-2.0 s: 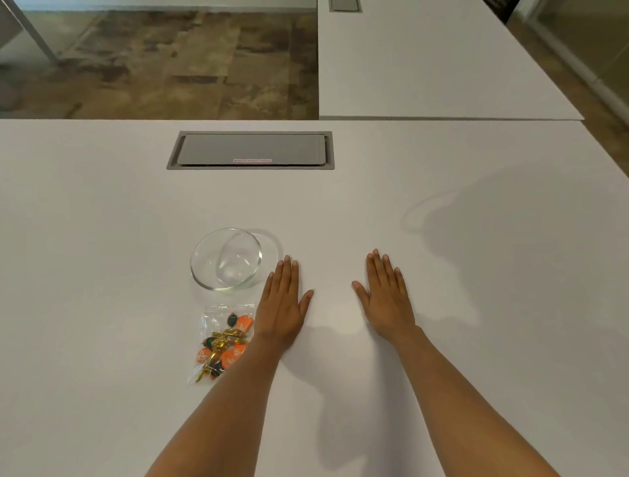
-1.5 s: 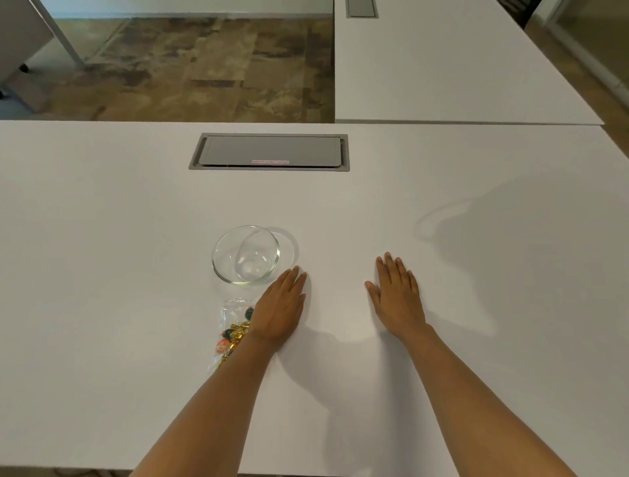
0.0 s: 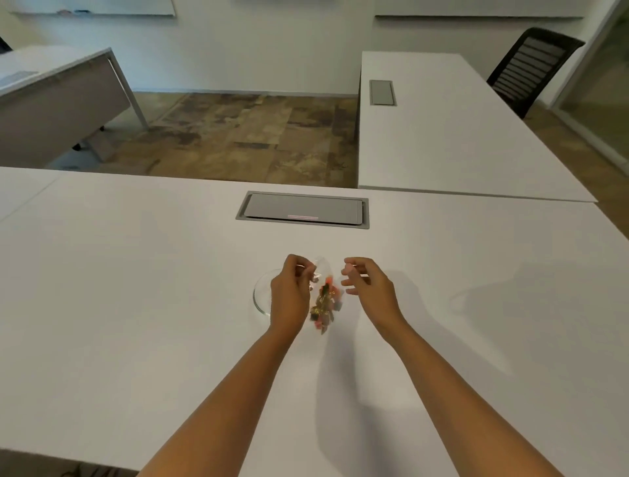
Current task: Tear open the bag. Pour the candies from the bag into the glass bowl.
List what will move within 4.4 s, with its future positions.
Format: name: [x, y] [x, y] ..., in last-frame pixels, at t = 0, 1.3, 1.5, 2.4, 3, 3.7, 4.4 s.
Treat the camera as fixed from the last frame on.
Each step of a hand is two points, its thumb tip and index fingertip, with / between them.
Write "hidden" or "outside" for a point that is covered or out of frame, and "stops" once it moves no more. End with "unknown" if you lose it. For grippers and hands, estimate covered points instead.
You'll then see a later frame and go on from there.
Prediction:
transparent plastic bag: [324, 295] [319, 267] [323, 266] [323, 272] [323, 266] [318, 255] [299, 273]
orange and gold wrapped candies: [324, 303] [319, 280] [324, 277] [322, 280] [322, 268] [323, 263] [310, 279]
left hand: [307, 265]/[309, 267] [326, 248]/[314, 237] [326, 249]/[318, 245] [308, 250]/[308, 246] [319, 247]/[316, 239] [300, 224]/[309, 222] [262, 255]/[274, 266]
right hand: [348, 266]/[344, 261] [332, 238]/[333, 240] [331, 240]/[331, 241] [344, 247]/[348, 241] [340, 258]/[342, 252] [336, 264]/[334, 252] [325, 257]/[322, 260]

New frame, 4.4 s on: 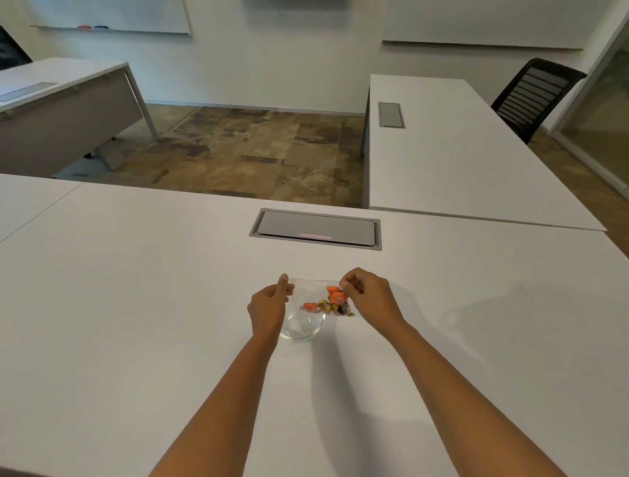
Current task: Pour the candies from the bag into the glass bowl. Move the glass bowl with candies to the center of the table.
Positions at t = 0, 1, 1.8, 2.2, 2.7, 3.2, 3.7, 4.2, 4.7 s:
transparent plastic bag: [319, 297] [298, 300] [297, 295] [297, 297] [309, 289] [313, 320] [298, 385] [294, 384] [298, 378]
orange and gold wrapped candies: [330, 304] [297, 318] [296, 317] [294, 324] stops
left hand: [283, 277]/[293, 288] [278, 306]/[280, 306] [276, 306]/[280, 302] [277, 305]/[278, 301] [284, 283]/[282, 276] [286, 313]/[286, 299] [263, 382]/[269, 359] [251, 385]/[262, 365] [265, 359]/[260, 344]
right hand: [344, 282]/[342, 284] [308, 275]/[310, 272] [312, 287]/[307, 283] [308, 279]/[304, 275] [333, 274]/[331, 274] [350, 316]/[338, 308] [335, 377]/[329, 368] [326, 381]/[324, 360] [317, 359]/[330, 331]

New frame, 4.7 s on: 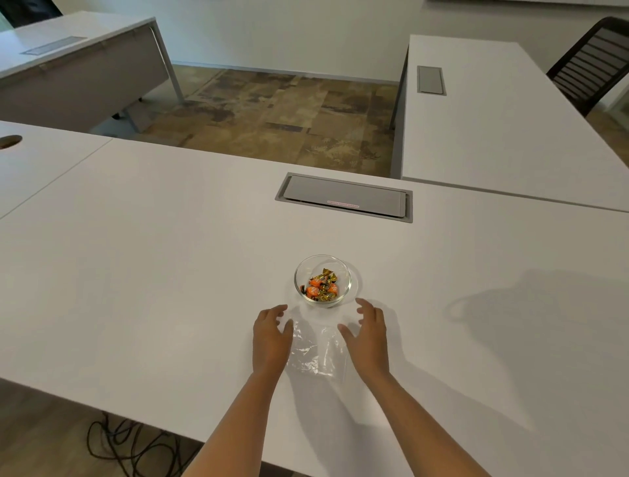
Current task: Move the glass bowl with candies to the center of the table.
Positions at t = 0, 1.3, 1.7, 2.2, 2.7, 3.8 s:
clear glass bowl: [322, 280] [347, 261] [423, 243] [505, 256] [514, 269] [510, 269]
orange and gold wrapped candies: [320, 286] [342, 267] [418, 250] [499, 262] [508, 274] [506, 274]
left hand: [290, 319]/[285, 305] [323, 249]/[327, 244] [395, 232]/[397, 222] [471, 246]/[472, 236] [482, 259]/[483, 251] [479, 264]/[474, 258]
right hand: [342, 324]/[357, 298] [336, 291]/[365, 253] [416, 271]/[443, 235] [502, 283]/[519, 248] [515, 298]/[524, 262] [520, 296]/[532, 274]

